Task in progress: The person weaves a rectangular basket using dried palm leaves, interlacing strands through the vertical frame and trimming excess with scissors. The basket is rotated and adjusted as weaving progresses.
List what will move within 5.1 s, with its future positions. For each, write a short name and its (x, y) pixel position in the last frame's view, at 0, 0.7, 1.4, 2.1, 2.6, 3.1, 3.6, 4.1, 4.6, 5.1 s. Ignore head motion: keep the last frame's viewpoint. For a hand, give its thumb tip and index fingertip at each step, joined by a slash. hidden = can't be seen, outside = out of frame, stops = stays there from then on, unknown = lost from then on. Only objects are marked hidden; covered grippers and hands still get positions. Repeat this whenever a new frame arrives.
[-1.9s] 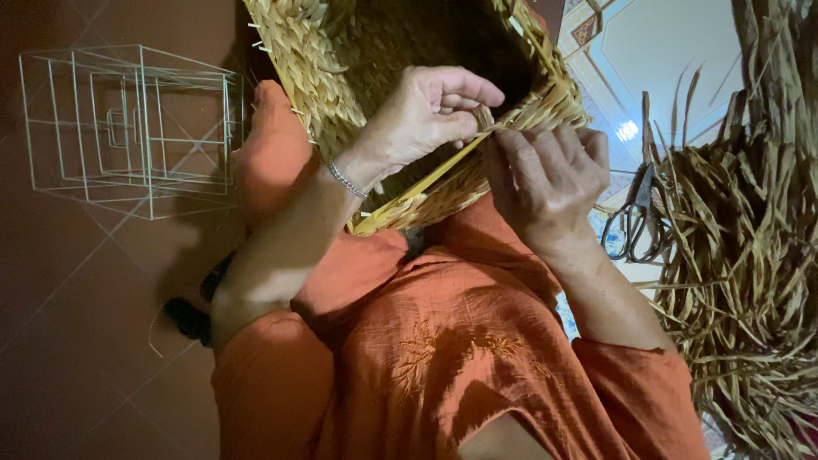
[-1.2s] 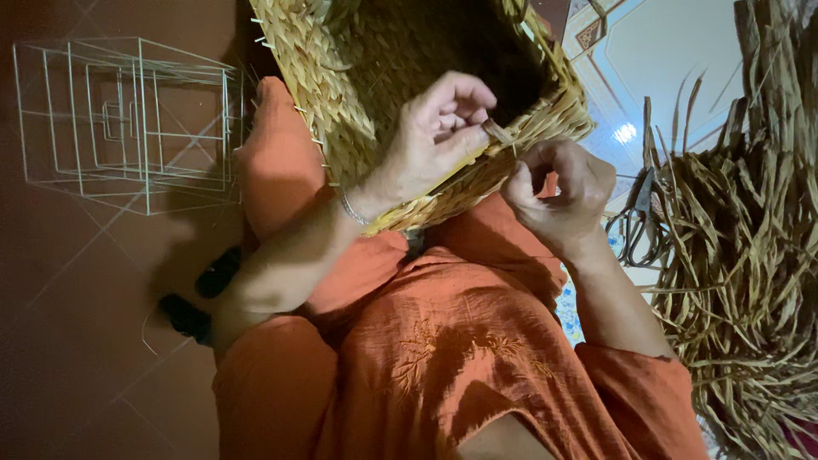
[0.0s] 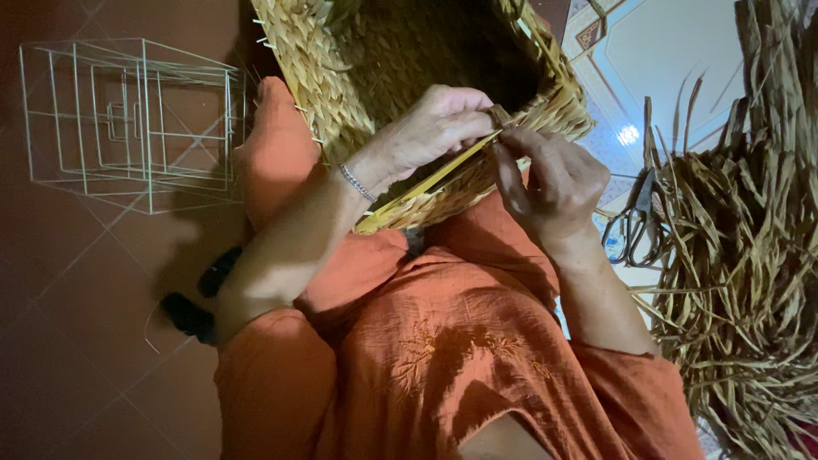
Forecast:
woven rectangular basket: (415, 89) (414, 89) (413, 88) (415, 89) (415, 92) (412, 90) (412, 91) (412, 92) (418, 94) (433, 79)
left hand: (488, 126)/(494, 135) (493, 139)/(495, 127) (464, 153)/(488, 125) (474, 136)/(475, 131) (465, 128)/(473, 119) (463, 121)/(469, 113) (475, 123)/(482, 104) (472, 131)/(483, 123) (477, 138)/(477, 131) (443, 152)/(448, 128)
right hand: (500, 143)/(509, 135) (502, 174)/(509, 172) (490, 169)/(507, 186) (472, 183)/(497, 195) (494, 140)/(589, 84) (501, 137)/(577, 83) (497, 136)/(575, 79) (485, 145)/(502, 144) (485, 169)/(497, 173) (489, 193)/(534, 152)

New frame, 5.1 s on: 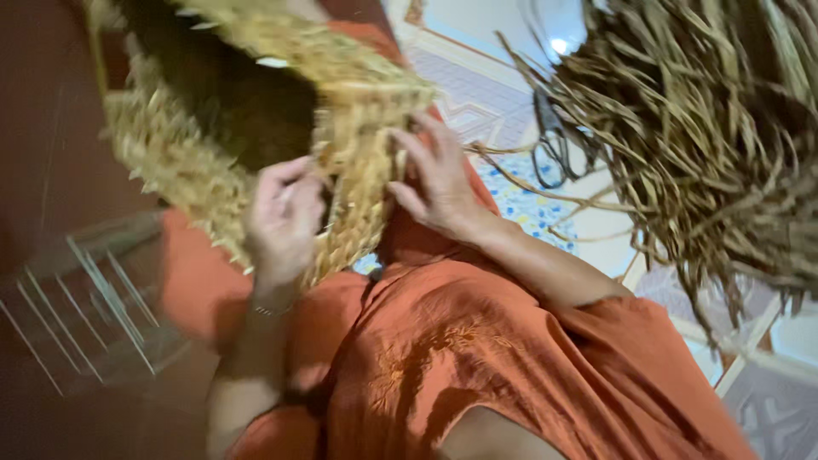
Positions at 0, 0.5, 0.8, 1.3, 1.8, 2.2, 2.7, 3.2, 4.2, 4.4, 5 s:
woven rectangular basket: (268, 128) (263, 126) (262, 119) (264, 111) (254, 114) (252, 114) (249, 114) (253, 112) (250, 112) (249, 113) (260, 117)
long wide dried leaf strand: hidden hidden hidden hidden hidden (596, 19) (596, 19) (596, 19) (573, 2) (578, 4) outside
thin dried leaf strand: hidden hidden hidden hidden hidden outside outside (568, 30) stops
left hand: (315, 180)/(308, 158) (269, 123)/(283, 121) (286, 141)/(276, 118) (264, 119)/(275, 106) (285, 123)/(283, 111) (295, 124)/(295, 103) (306, 126)/(305, 111) (312, 128)/(311, 115) (310, 134)/(310, 120) (309, 138)/(308, 122) (305, 124)/(282, 87)
right hand: (394, 185)/(396, 132) (416, 131)/(423, 82) (599, 37)/outside (559, 117)/(584, 85) (595, 54)/(602, 60) outside (544, 27)/(539, 22) (561, 2)/outside (550, 4)/outside (541, 9)/outside outside

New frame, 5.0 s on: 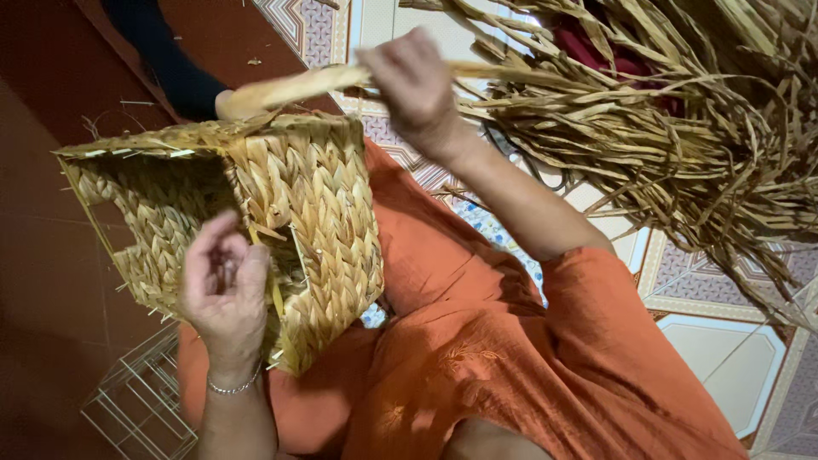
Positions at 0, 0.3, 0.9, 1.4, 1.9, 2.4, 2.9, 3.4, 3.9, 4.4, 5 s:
black metal scissors: (537, 151) (537, 151) (537, 151) (537, 151) (537, 151) (537, 151) (517, 162) (556, 192) (472, 193) (495, 157) (445, 255)
long wide dried leaf strand: (396, 74) (302, 180) (221, 183) (236, 205) (263, 180) (356, 184) (363, 170) (334, 177) (335, 187) (325, 189) (268, 188)
left hand: (262, 246)/(234, 219) (212, 233)/(206, 216) outside outside (19, 291)/outside (380, 150)/(378, 148) (355, 145)/(363, 145) (360, 138)/(360, 135) (374, 147)/(374, 146) (384, 150)/(382, 155) (428, 164)/(424, 168)
right hand: (361, 67)/(361, 50) (269, 200)/(243, 184) (473, 83)/(475, 87) (497, 91)/(497, 95) (532, 88)/(539, 90) (614, 85)/(619, 89) (536, 174)/(537, 159) (545, 205)/(532, 158) (492, 178)/(443, 146) (486, 144)/(483, 136) (471, 159)/(454, 146)

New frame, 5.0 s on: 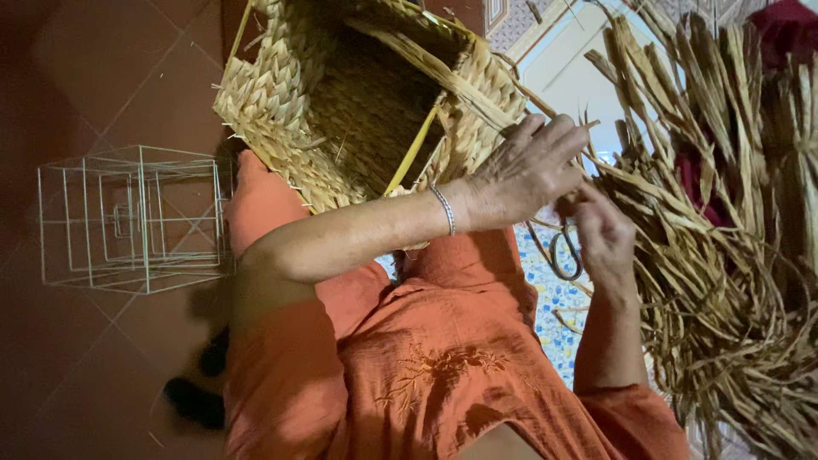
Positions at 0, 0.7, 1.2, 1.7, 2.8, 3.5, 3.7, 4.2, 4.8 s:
long wide dried leaf strand: (479, 102) (483, 119) (446, 88) (479, 123) (481, 159) (475, 167) (475, 169) (480, 160) (412, 88)
left hand: (565, 180)/(560, 180) (456, 113)/(493, 89) (445, 93)/(448, 84) (466, 136)/(477, 129) (463, 144)/(470, 140) (466, 154)/(463, 145) (465, 153)/(463, 152) (470, 163)/(463, 155) (352, 75)/(354, 71)
right hand: (584, 202)/(574, 186) (573, 244)/(557, 243) (590, 214)/(595, 202) (485, 140)/(493, 128) (507, 152)/(503, 154) (481, 163)/(492, 159) (476, 166)/(489, 146) (487, 155)/(491, 159) (672, 111)/(669, 107)

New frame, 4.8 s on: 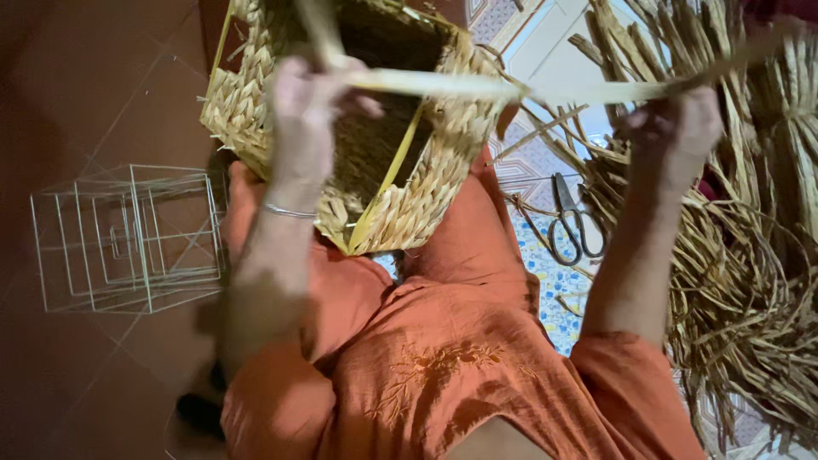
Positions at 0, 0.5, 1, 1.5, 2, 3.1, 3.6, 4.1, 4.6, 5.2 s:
long wide dried leaf strand: (403, 82) (313, 63) (298, 59) (415, 215) (642, 150) (482, 122) (487, 126) (498, 154) (504, 151) (497, 117)
narrow dried leaf strip: (652, 91) (726, 165) hidden hidden hidden hidden hidden hidden hidden hidden
left hand: (341, 73)/(344, 69) (181, 40)/(206, 40) (208, 58)/(204, 36) (385, 229)/(382, 217) (428, 132)/(427, 99) (429, 102)/(430, 91) (436, 106)/(440, 88) (435, 93)/(442, 76) (427, 83)/(431, 85) (433, 106)/(431, 108)
right hand: (663, 85)/(660, 81) (795, 175)/(775, 166) unknown

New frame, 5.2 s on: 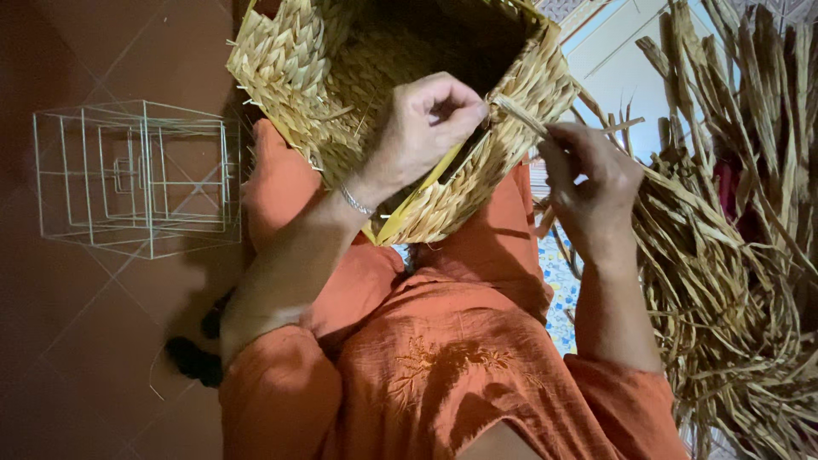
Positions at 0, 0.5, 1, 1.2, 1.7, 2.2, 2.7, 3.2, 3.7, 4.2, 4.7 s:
long wide dried leaf strand: (543, 132) (518, 174) (468, 214) (406, 201) (425, 204) (426, 101) (481, 162) (540, 151) (479, 231) (436, 171) (377, 102)
left hand: (479, 109)/(476, 110) (475, 111)/(474, 111) (486, 155)/(471, 106) (436, 107)/(445, 112) (424, 127)/(428, 149) (338, 36)/(337, 26) (482, 106)/(471, 102) (471, 115)/(470, 108) (481, 99)/(467, 111) (419, 135)/(425, 135) (288, 17)/(312, 50)
right hand: (545, 140)/(551, 132) (527, 209)/(551, 210) (461, 276)/(464, 246) (465, 241)/(451, 236) (464, 137)/(448, 123) (491, 150)/(488, 161) (482, 177)/(484, 173) (584, 156)/(581, 187) (562, 381)/(503, 339) (463, 145)/(451, 117) (481, 149)/(478, 161)

